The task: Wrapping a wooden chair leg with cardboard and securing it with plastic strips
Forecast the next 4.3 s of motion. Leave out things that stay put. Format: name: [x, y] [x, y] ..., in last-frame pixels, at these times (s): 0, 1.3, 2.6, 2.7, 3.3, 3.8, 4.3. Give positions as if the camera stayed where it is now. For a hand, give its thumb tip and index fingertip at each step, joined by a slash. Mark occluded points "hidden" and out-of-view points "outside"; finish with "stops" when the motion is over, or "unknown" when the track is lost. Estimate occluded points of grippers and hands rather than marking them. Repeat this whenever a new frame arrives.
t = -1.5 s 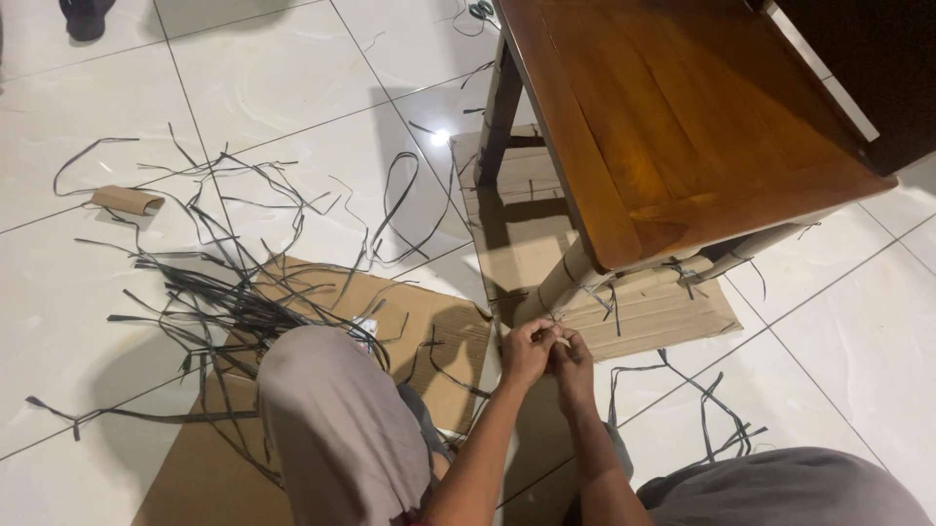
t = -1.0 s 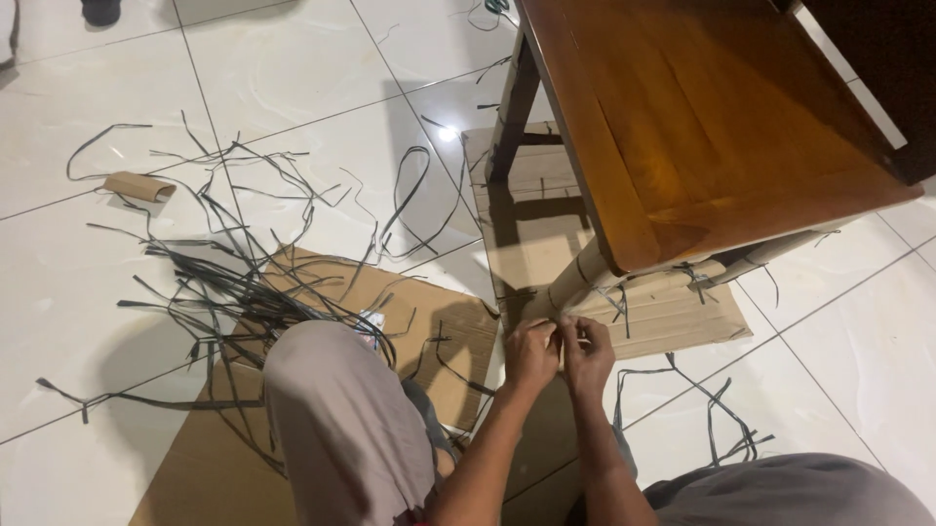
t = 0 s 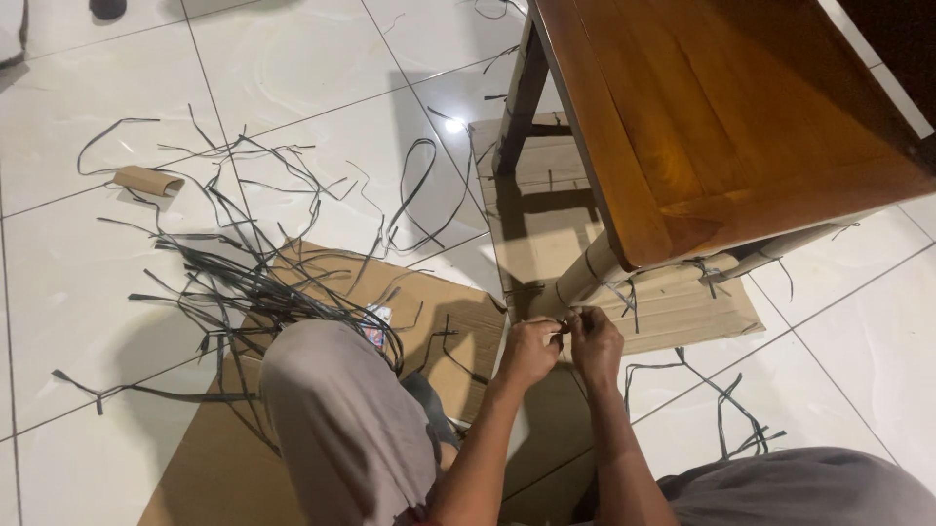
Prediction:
left hand: [559, 339]/[565, 331] [552, 317]/[558, 315] [564, 305]/[550, 308] [565, 308]/[552, 309] [564, 308]/[563, 310] stops

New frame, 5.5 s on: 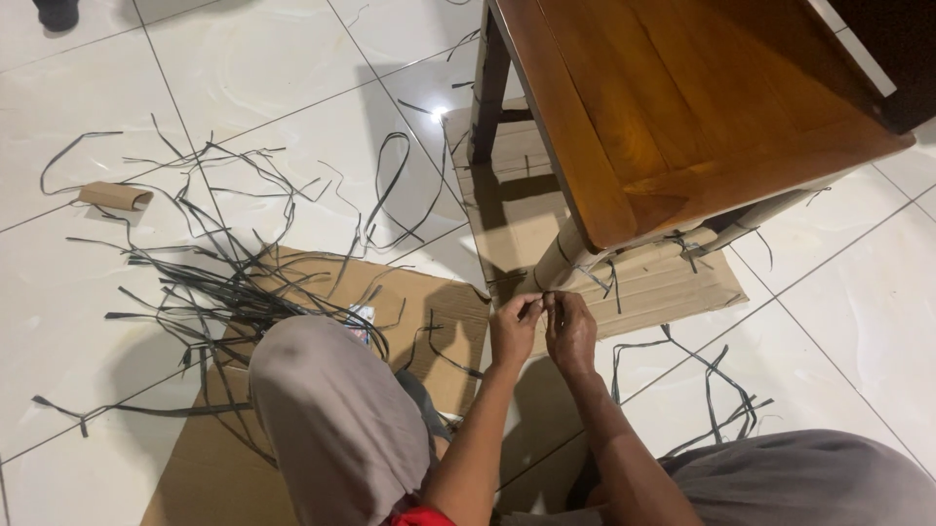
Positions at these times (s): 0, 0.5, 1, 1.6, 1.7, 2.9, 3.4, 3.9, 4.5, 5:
black plastic strip: [437, 354] [437, 354] [437, 354] [437, 354] [437, 354] [437, 354] [437, 354] [435, 372] [542, 347] [573, 359]
left hand: [537, 304]/[541, 298] [538, 303]/[540, 294] [537, 303]/[542, 298] [536, 301]/[538, 299] [535, 298]/[536, 297] [551, 302]/[546, 301] [526, 319]/[521, 319] [485, 390]/[479, 375] [537, 358]/[540, 353] [525, 357]/[527, 356]
right hand: [548, 300]/[551, 300] [549, 301]/[550, 301] [552, 310]/[554, 309] [558, 314]/[558, 322] [559, 315]/[559, 323] [553, 320]/[555, 328] [538, 342]/[546, 351] [528, 370]/[530, 368] [544, 342]/[543, 351] [611, 330]/[612, 335]

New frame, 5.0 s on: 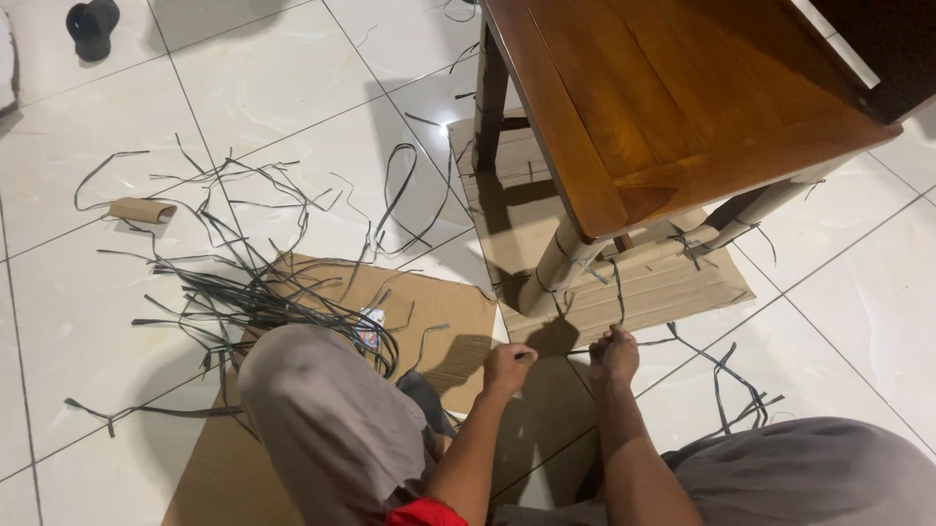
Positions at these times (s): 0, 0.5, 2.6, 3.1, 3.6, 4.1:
black plastic strip: [576, 351] [585, 341] [535, 327] [531, 323] [531, 317] [529, 314]
left hand: [533, 355]/[535, 353] [524, 311]/[514, 293] [525, 322]/[517, 320] [544, 325]/[524, 329] [528, 335]/[525, 330] [528, 336]/[532, 329]
right hand: [617, 325]/[618, 330] [598, 325]/[593, 330] [540, 344]/[540, 345] [519, 343]/[524, 342] [543, 326]/[545, 325] [549, 314]/[552, 327]

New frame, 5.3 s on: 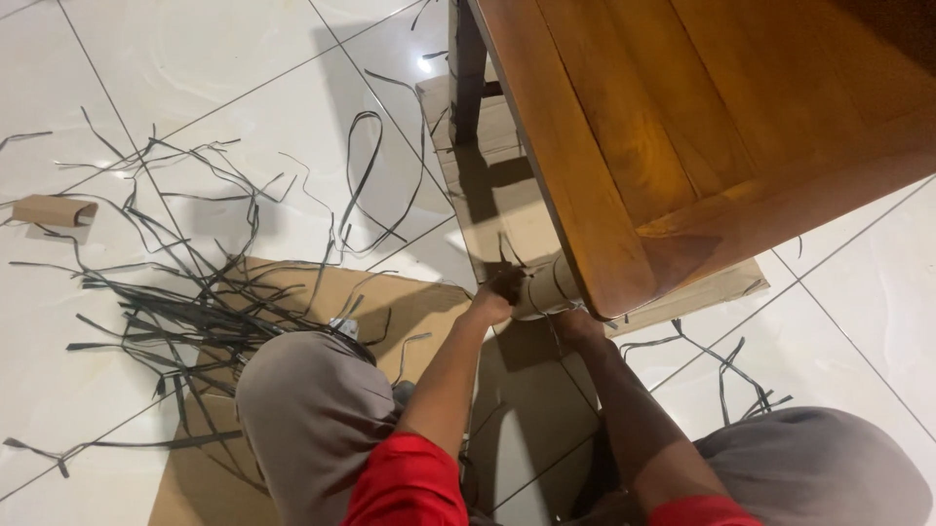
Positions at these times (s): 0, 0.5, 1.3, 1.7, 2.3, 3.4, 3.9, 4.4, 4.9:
left hand: [512, 297]/[522, 287] [503, 298]/[495, 296] [535, 317]/[524, 314] [540, 318]/[528, 315] [528, 325]/[522, 319] [519, 320]/[512, 322] [505, 314]/[509, 315] [515, 317]/[506, 315] [513, 329]/[512, 319]
right hand: [552, 312]/[555, 318] [553, 308]/[558, 310] [540, 326]/[540, 329] [536, 333]/[532, 343] [536, 324]/[539, 322] [522, 329]/[524, 325] [523, 332]/[523, 321] [518, 326]/[520, 337] [520, 332]/[521, 336]

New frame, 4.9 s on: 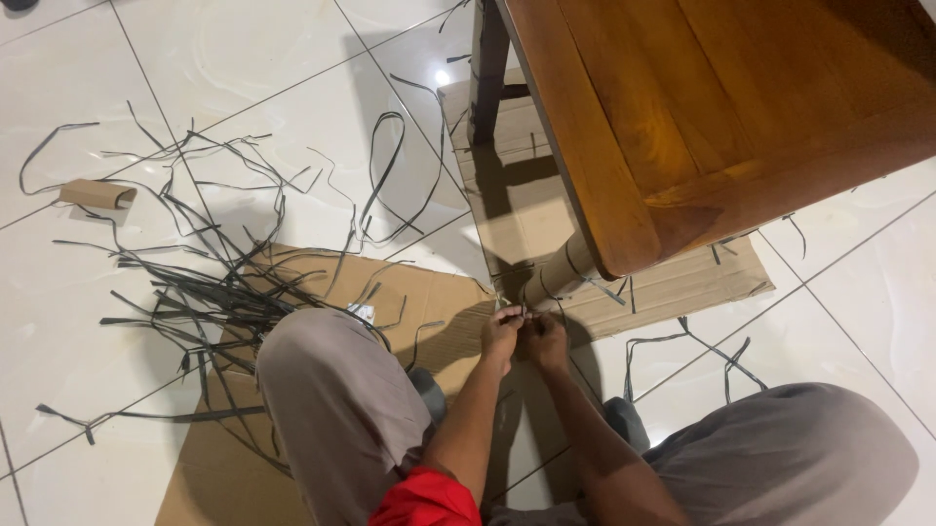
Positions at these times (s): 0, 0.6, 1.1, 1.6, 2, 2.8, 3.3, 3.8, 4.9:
left hand: [521, 317]/[520, 308] [523, 313]/[514, 317] [506, 300]/[506, 303] [505, 295]/[509, 296] [508, 293]/[510, 293] [501, 292]/[511, 292] [498, 284]/[508, 288] [502, 293]/[509, 292] [524, 317]/[534, 312]
right hand: [528, 319]/[528, 325] [527, 320]/[530, 321] [540, 333]/[539, 322] [551, 309]/[540, 314] [532, 323]/[534, 313] [537, 324]/[530, 318] [541, 324]/[534, 319] [539, 343]/[536, 318] [546, 309]/[546, 305]

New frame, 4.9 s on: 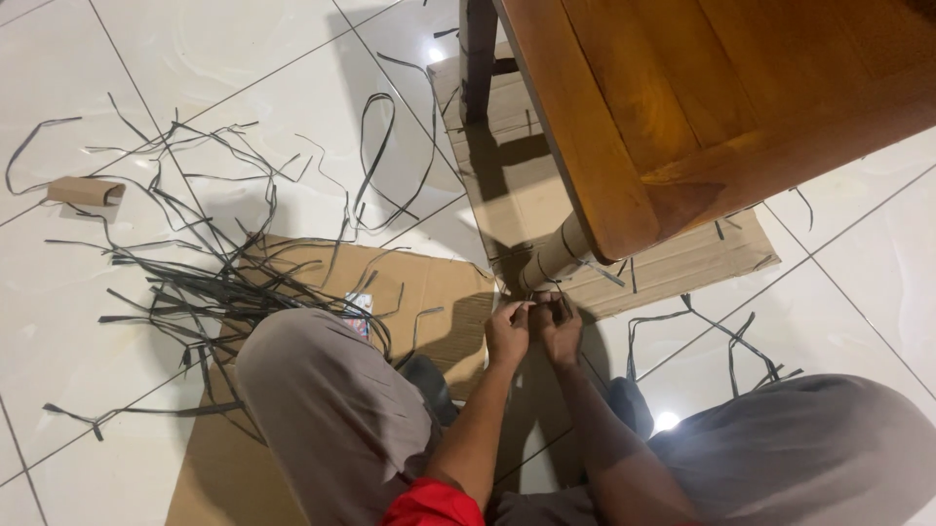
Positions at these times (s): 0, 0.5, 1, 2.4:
left hand: [522, 308]/[533, 303] [522, 328]/[526, 308] [512, 322]/[518, 305] [518, 299]/[517, 301]
right hand: [546, 300]/[545, 295] [530, 297]/[536, 302] [538, 297]/[537, 302] [530, 314]/[535, 300]

